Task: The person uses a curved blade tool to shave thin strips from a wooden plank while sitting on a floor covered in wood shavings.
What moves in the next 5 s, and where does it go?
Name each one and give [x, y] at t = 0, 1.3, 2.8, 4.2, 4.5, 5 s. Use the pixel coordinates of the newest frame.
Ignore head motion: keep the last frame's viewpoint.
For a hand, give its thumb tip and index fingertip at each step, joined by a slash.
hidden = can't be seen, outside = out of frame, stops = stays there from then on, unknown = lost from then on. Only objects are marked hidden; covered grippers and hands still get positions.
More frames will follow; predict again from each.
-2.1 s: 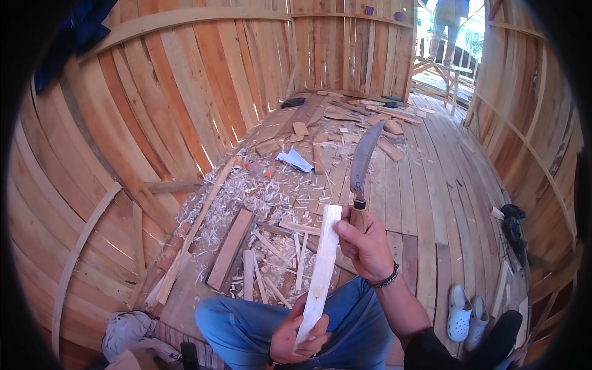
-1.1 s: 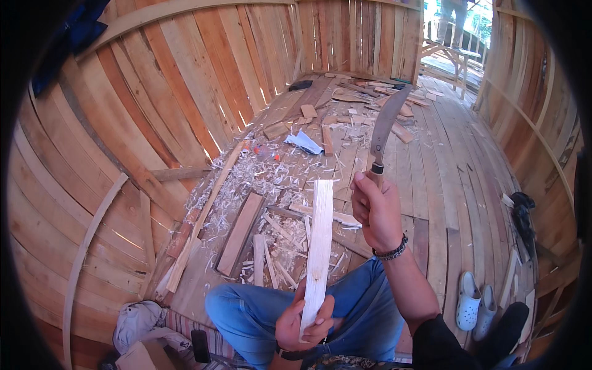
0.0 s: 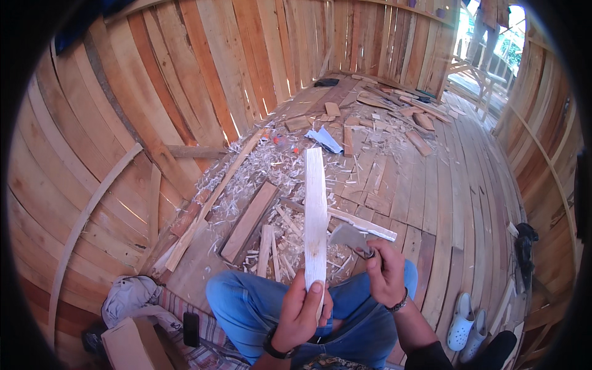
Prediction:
curved knife with wooden handle: [353, 240] [344, 240] [354, 256] [371, 228] [371, 227] [377, 222]
pale flat wooden strip: [315, 229] [320, 242] [339, 249] [352, 257] stops
left hand: [318, 282]/[327, 282] [324, 287]/[332, 290] [338, 304]/[346, 291] [346, 312]/[350, 301] stops
right hand: [363, 259]/[363, 249] [362, 268]/[367, 255] [373, 273]/[381, 260] [389, 250]/[396, 238] [390, 248]/[396, 238] [396, 244]/[403, 235]

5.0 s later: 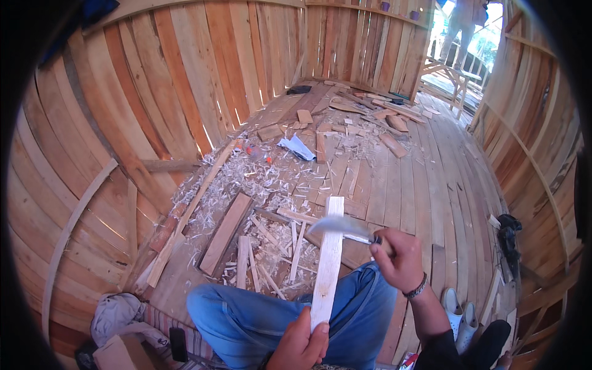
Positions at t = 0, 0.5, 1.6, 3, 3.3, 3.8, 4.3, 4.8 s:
curved knife with wooden handle: [350, 228] [348, 240] [352, 216] [375, 215] [349, 235] [343, 234] [340, 238] [336, 251]
pale flat wooden strip: [328, 268] [328, 269] [330, 272] [327, 270] [323, 268] [323, 271] [322, 272] [313, 268]
left hand: [326, 323]/[330, 311] [326, 323]/[331, 313] [326, 323]/[332, 310] [321, 321]/[326, 309] [320, 322]/[324, 309] [320, 324]/[320, 318] [319, 324]/[319, 318] [314, 321]/[315, 317]
right hand: [370, 249]/[377, 239] [371, 254]/[377, 244] [369, 242]/[376, 234] [381, 242]/[382, 241] [366, 262]/[371, 251] [366, 254]/[371, 244] [366, 253]/[371, 245] [362, 258]/[368, 251]

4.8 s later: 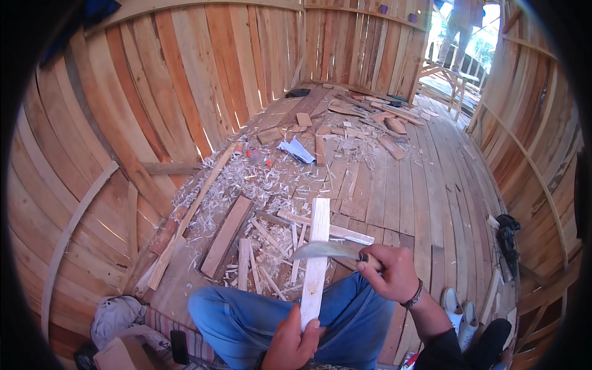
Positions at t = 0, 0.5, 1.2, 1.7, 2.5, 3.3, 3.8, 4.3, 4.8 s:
curved knife with wooden handle: [338, 251] [335, 255] [338, 241] [346, 233] [348, 231] [336, 240] [334, 247] [329, 260] [327, 258]
pale flat wooden strip: [315, 268] [320, 272] [322, 271] [330, 271] [320, 270] [318, 272] [310, 267] stops
left hand: [317, 321]/[317, 317] [321, 323]/[321, 317] [322, 321]/[323, 312] [326, 326]/[326, 317] [318, 321]/[318, 317] [317, 321]/[316, 315] [312, 318]/[314, 309] [310, 317]/[312, 302] [311, 315]/[312, 299]
right hand: [363, 258]/[369, 251] [361, 259]/[368, 250] [363, 247]/[370, 241] [367, 240]/[374, 237] [368, 255]/[375, 247] [362, 252]/[369, 246] [359, 256]/[367, 248] [354, 268]/[364, 256] [352, 266]/[362, 254]

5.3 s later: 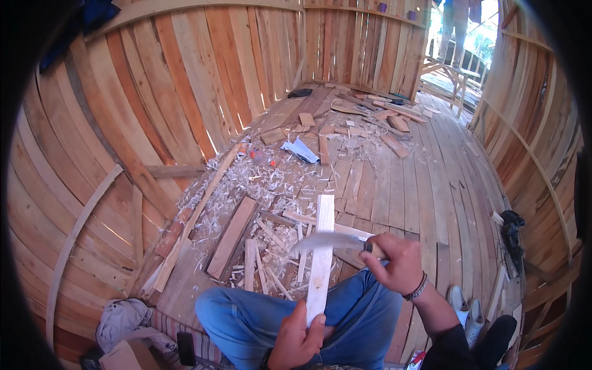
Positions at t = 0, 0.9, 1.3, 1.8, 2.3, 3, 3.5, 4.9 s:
curved knife with wooden handle: [339, 240] [332, 256] [329, 258] [333, 245] [335, 242] [341, 230] [332, 244] [323, 252]
pale flat wooden strip: [321, 265] [319, 267] [317, 264] [320, 264] [322, 266] [324, 267] [321, 267] [309, 264]
right hand: [362, 258]/[371, 248] [357, 263]/[367, 252] [354, 265]/[365, 254] [358, 256]/[369, 247] [363, 246]/[374, 241] [363, 246]/[373, 240] [359, 248]/[369, 242] [341, 274]/[349, 264]

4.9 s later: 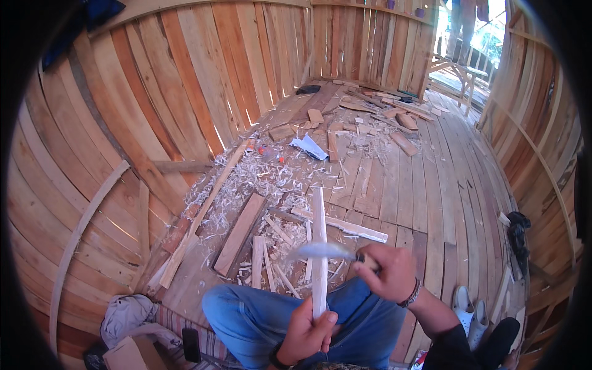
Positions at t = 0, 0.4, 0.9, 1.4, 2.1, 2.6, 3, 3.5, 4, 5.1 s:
curved knife with wooden handle: [335, 251] [336, 245] [340, 241] [342, 240] [329, 270] [327, 266] [320, 285] [317, 285] [319, 272] [320, 272]
pale flat wooden strip: [320, 262] [326, 262] [327, 265] [329, 267] [320, 265] [319, 267] [316, 270] stops
left hand: [332, 311]/[333, 302] [334, 315]/[327, 317] [331, 318]/[322, 322] [330, 321]/[322, 324] [322, 321]/[317, 322] [321, 321]/[318, 320] [317, 321]/[317, 318] [318, 316]/[318, 312] [317, 315]/[317, 311] [322, 315]/[322, 309]
right hand: [352, 273]/[360, 262] [356, 271]/[365, 260] [359, 268]/[368, 256] [359, 270]/[369, 258] [355, 281]/[365, 269] [353, 281]/[366, 274] [347, 292]/[360, 282] [343, 295]/[358, 285] [341, 291]/[356, 282] [344, 285]/[354, 275]

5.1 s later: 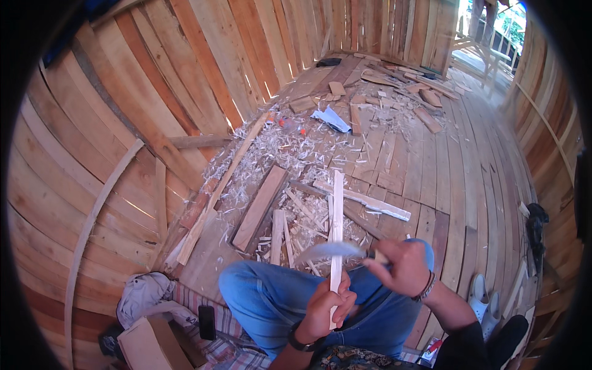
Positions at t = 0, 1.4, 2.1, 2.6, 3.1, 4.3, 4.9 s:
curved knife with wooden handle: [342, 250] [363, 227] [363, 228] [376, 206] [381, 188] [384, 214] [410, 154]
pale flat wooden strip: [337, 250] [351, 249] [353, 248] [359, 248] [366, 260] [371, 252] [347, 205]
left hand: [342, 297]/[342, 291] [355, 297]/[355, 294] [358, 300]/[357, 297] [361, 300]/[360, 299] [367, 303]/[363, 303] [366, 308]/[365, 308] [351, 273]/[347, 272]
right hand: [366, 265]/[377, 254] [377, 248]/[385, 240] [379, 249]/[387, 239] [385, 233]/[395, 227] [392, 219]/[399, 217] [393, 249]/[399, 241] [408, 184]/[393, 197]

